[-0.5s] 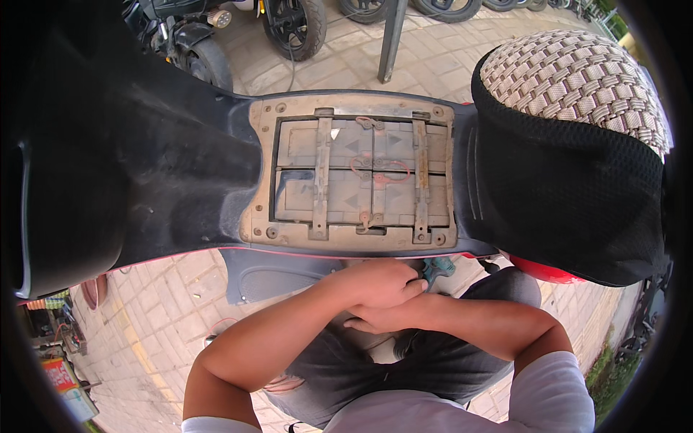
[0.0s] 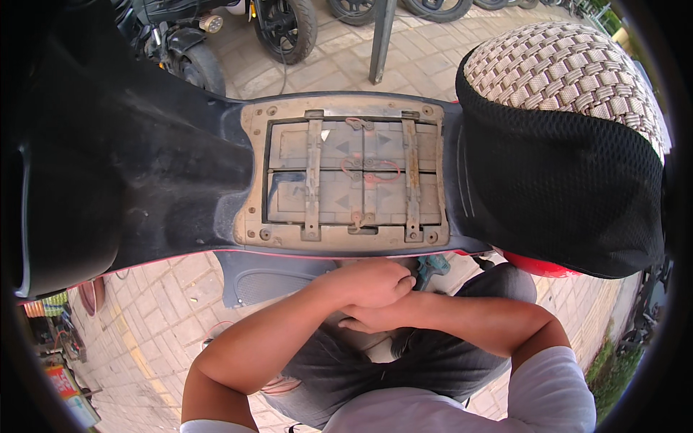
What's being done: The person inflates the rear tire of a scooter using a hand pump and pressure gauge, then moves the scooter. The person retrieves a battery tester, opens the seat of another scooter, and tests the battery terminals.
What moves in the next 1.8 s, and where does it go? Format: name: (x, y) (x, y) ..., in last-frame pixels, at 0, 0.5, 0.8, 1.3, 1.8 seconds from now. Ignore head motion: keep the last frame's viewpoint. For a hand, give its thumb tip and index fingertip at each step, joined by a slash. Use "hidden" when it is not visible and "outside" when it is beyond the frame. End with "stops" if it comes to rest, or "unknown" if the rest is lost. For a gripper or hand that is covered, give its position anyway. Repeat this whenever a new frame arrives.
left hand: (410, 284)/(396, 289) (404, 286)/(394, 288) (402, 286)/(394, 288) (403, 288)/(390, 291) (403, 302)/(385, 307)

